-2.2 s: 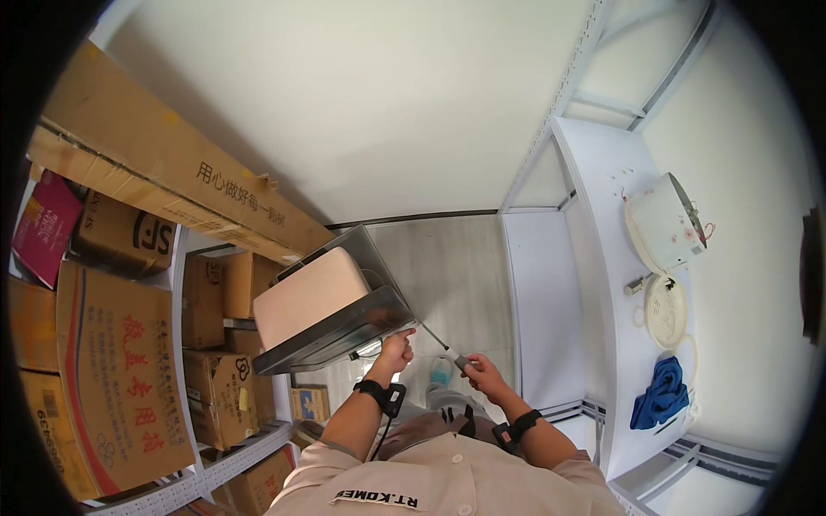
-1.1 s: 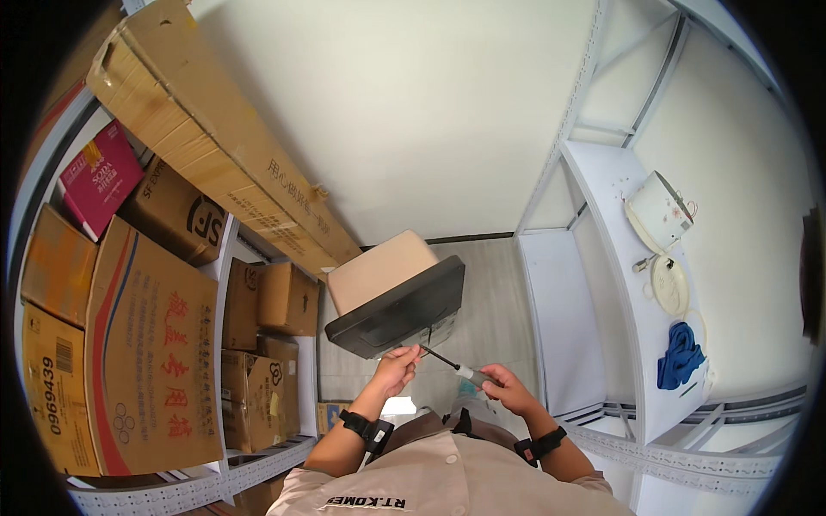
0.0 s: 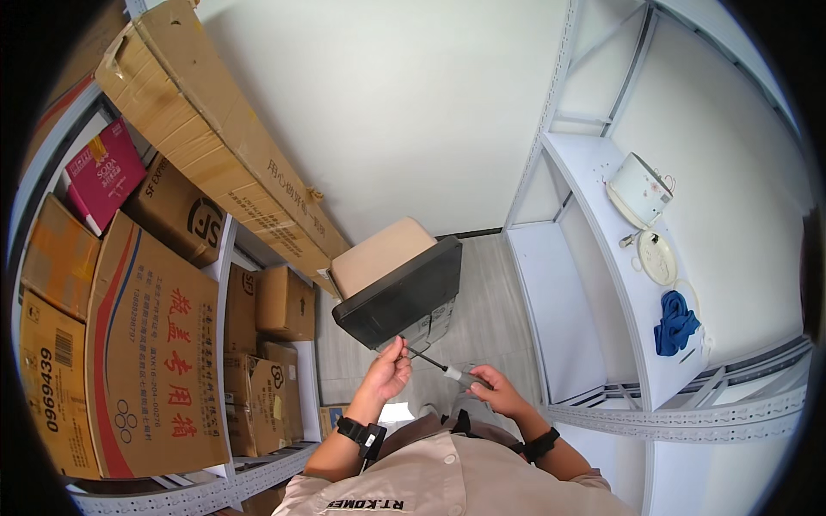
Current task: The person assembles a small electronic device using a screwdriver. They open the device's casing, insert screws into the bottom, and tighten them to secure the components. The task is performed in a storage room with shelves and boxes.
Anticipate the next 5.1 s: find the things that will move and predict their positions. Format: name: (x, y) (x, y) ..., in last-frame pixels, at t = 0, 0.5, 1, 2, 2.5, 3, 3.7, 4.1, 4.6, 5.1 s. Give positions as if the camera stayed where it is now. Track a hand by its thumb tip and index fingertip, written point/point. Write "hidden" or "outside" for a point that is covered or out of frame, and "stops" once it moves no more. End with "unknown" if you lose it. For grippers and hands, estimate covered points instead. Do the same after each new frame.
gray-handled screwdriver: (450, 372) (434, 375) (434, 379) (435, 380) (437, 376) (440, 370) (441, 357) stops
left hand: (396, 339)/(403, 344) (382, 349)/(388, 355) (380, 351)/(385, 358) (384, 349)/(390, 357) (392, 342)/(395, 349) (413, 334)/(417, 337) (418, 328)/(420, 329) stops
right hand: (473, 386)/(470, 376) (458, 389)/(456, 380) (458, 391)/(455, 383) (458, 392)/(455, 385) (459, 388)/(454, 385) (450, 391)/(454, 380) (452, 378)/(453, 366) (451, 373)/(450, 363) stops

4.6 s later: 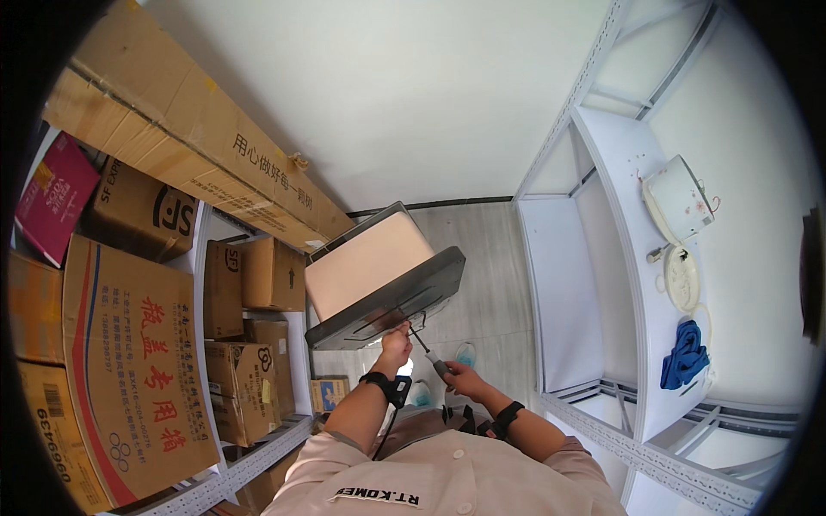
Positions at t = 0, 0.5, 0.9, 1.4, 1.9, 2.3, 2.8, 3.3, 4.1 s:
gray-handled screwdriver: (431, 355) (429, 353) (431, 352) (436, 348) (435, 349) (432, 350) (432, 351) (431, 352) (446, 364)
right hand: (444, 376)/(441, 366) (440, 373)/(437, 363) (448, 363)/(445, 361) (447, 365)/(448, 360) (453, 356)/(448, 364) (451, 357)/(448, 363) (447, 360)/(449, 360) (443, 367)/(445, 363) (461, 380)/(461, 372)

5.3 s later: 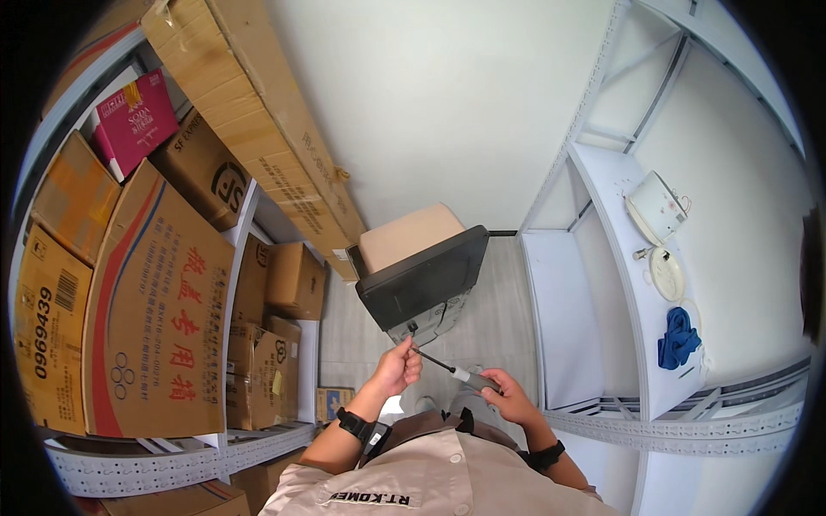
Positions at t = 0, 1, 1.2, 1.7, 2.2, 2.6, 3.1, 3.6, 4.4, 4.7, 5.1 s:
gray-handled screwdriver: (460, 373) (519, 385) (530, 384) (540, 389) (530, 390) (517, 387) (471, 383) (421, 364) (404, 359) stops
left hand: (408, 335)/(411, 354) (465, 364)/(469, 369) (475, 367)/(479, 373) (492, 366)/(492, 374) (482, 370)/(479, 376) (467, 367)/(468, 374) (425, 356)/(427, 362) (389, 331)/(392, 331) (378, 323)/(382, 325) stops
right hand: (483, 390)/(481, 378) (542, 400)/(539, 386) (555, 397)/(552, 382) (565, 398)/(557, 388) (557, 398)/(549, 391) (543, 400)/(539, 386) (491, 397)/(488, 387) (433, 384)/(435, 373) (413, 381)/(418, 369) (410, 379)/(416, 368) (413, 374)/(413, 369)

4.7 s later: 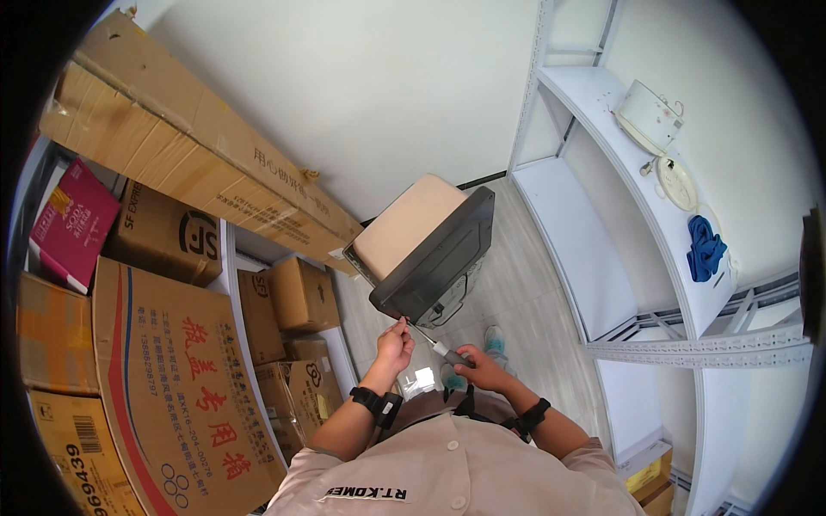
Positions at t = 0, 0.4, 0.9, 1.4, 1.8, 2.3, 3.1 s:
right hand: (455, 369)/(457, 355) (456, 362)/(454, 357) (456, 354)/(452, 359) (461, 352)/(452, 353) (454, 359)/(456, 347) (461, 347)/(453, 351) (457, 363)/(456, 355)

